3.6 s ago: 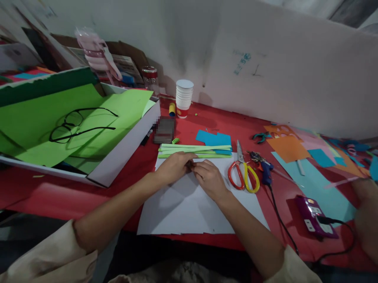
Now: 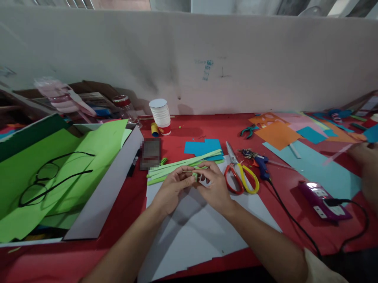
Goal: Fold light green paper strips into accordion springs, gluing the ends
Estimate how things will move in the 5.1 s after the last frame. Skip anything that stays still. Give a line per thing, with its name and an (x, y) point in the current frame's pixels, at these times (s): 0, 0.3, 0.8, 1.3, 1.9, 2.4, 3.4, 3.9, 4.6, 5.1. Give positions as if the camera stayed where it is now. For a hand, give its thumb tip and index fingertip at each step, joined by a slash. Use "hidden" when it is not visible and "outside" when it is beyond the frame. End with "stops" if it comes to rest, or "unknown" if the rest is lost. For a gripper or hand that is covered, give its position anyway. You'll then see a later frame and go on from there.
folded green paper spring: (196, 177) (193, 178) (194, 175) (190, 173) (174, 162) (179, 150) (170, 158) stops
left hand: (195, 177)/(194, 171) (196, 179)/(194, 172) (189, 170)/(193, 168) (182, 163)/(193, 162) (181, 167)/(176, 157) (183, 155)/(182, 151) (163, 155)/(155, 140) (174, 163)/(175, 163) (178, 166)/(181, 168) (160, 159)/(163, 157)
right hand: (195, 181)/(191, 172) (195, 181)/(189, 173) (192, 181)/(189, 169) (189, 188)/(196, 156) (197, 182)/(194, 164) (198, 181)/(194, 166) (199, 180)/(194, 166) (199, 181)/(193, 167) (199, 180)/(190, 176) (199, 176)/(192, 172)

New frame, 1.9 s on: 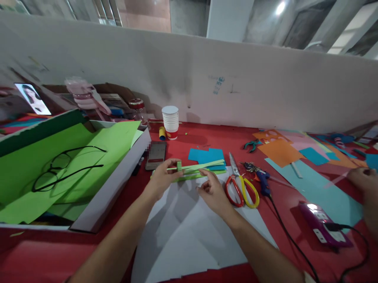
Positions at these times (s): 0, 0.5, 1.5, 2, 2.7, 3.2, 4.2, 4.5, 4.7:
folded green paper spring: (179, 166) (184, 156) (174, 163) stops
pale green paper strip: hidden hidden hidden hidden hidden (188, 142) (249, 194) (254, 235) (271, 226)
left hand: (186, 172)/(182, 162) (187, 161)/(186, 157) (168, 158)/(163, 144) (178, 167)/(179, 168) (182, 171)/(184, 173) (166, 161)/(169, 160) (200, 195)/(213, 187) (206, 207)/(218, 207) (204, 205)/(218, 202)
right hand: (199, 189)/(198, 171) (200, 188)/(197, 172) (201, 188)/(197, 173) (200, 188)/(196, 174) (200, 187)/(192, 182) (201, 183)/(194, 178) (202, 186)/(194, 181) (200, 187)/(193, 184) (200, 186)/(194, 187)

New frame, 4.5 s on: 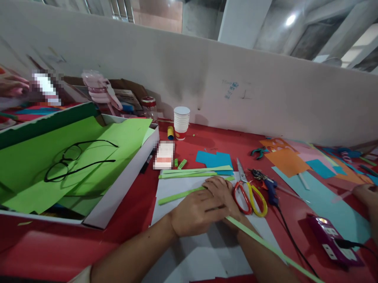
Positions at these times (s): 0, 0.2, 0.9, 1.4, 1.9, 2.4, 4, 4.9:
pale green paper strip: (269, 246) (288, 239) (250, 159) (220, 127) (226, 129) (163, 160) (185, 164) (188, 157)
bright green paper strip: (192, 191) (192, 192) (238, 158) (226, 158) (244, 149) (233, 145) (207, 165) (207, 165)
blue hot glue gun: (270, 186) (270, 186) (270, 186) (270, 186) (270, 186) (270, 186) hidden (243, 213)
left hand: (217, 213)/(230, 213) (216, 210)/(231, 209) (215, 178)/(217, 182) (223, 174)/(218, 170) (213, 176)/(217, 177) (215, 180)/(213, 179) (220, 203)/(222, 202) (208, 201)/(209, 200)
right hand: (207, 191)/(200, 188) (208, 190)/(201, 190) (235, 181)/(236, 179) (213, 188)/(211, 190) (221, 170)/(221, 170) (217, 177)/(217, 179) unknown

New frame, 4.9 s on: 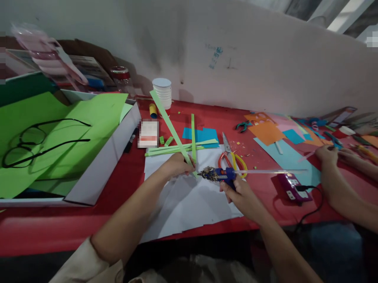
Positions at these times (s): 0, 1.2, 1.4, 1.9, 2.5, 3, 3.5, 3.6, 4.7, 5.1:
pale green paper strip: (173, 131) (175, 132) (168, 133) (96, 156) (128, 158) (140, 140) (143, 141) (144, 141) (141, 141) (139, 142)
bright green paper strip: (194, 138) (194, 138) (194, 138) (194, 138) (199, 129) (213, 120) (212, 120) (212, 120) (210, 119) (209, 118)
blue hot glue gun: (226, 175) (234, 168) (250, 151) (245, 146) (257, 152) stops
left hand: (195, 170)/(196, 169) (194, 171)/(196, 170) (194, 166)/(195, 164) (175, 135)/(176, 136) (191, 144)/(192, 144) (197, 149)/(195, 149) (200, 153)/(196, 151) stops
right hand: (222, 182)/(223, 188) (228, 174)/(229, 179) (243, 154)/(244, 161) (234, 148)/(236, 150) (200, 153)/(201, 149) (203, 144)/(203, 150) (202, 144)/(203, 150) (202, 145)/(203, 151) (200, 147)/(202, 152) (200, 146)/(200, 151)

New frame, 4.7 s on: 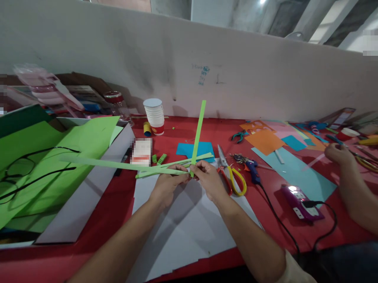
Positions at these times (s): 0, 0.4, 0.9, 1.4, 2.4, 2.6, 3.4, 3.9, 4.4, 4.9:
pale green paper strip: (127, 166) (124, 167) (123, 171) (123, 170) (110, 175) (113, 203) (260, 189) (235, 147) (222, 130) (177, 223)
bright green paper strip: (198, 137) (197, 136) (190, 131) (189, 134) (189, 129) (187, 128) (173, 125) (168, 129) (144, 146) (128, 156)
left hand: (191, 175)/(186, 172) (189, 174)/(184, 171) (187, 170)/(182, 169) (186, 170)/(181, 169) (186, 171)/(184, 168) (187, 171)/(184, 169) (188, 173)/(181, 170) (184, 168)/(183, 164) (185, 167)/(182, 167) (185, 169)/(180, 173)
right hand: (190, 165)/(194, 170) (191, 165)/(191, 170) (188, 169)/(188, 170) (195, 163)/(193, 167) (189, 168)/(189, 168) (188, 169)/(188, 169) (185, 174)/(185, 170) (190, 167)/(188, 168) (188, 169)/(188, 168) (190, 174)/(186, 171)

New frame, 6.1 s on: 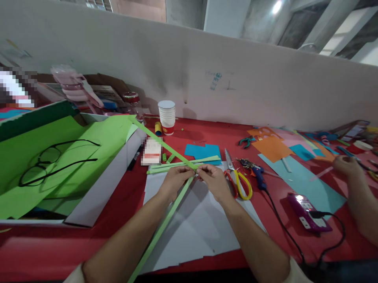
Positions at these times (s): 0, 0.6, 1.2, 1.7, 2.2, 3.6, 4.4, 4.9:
pale green paper strip: (165, 224) (166, 226) (181, 219) (256, 161) (220, 150) (218, 139) (217, 136) (204, 137)
bright green paper strip: (164, 144) (152, 153) (170, 132) (174, 137) (174, 139) (163, 150) (153, 144) (137, 153)
left hand: (197, 173)/(196, 174) (194, 172)/(191, 175) (197, 170)/(197, 169) (194, 170)/(194, 171) (190, 163)/(187, 161) (196, 170)/(193, 168) stops

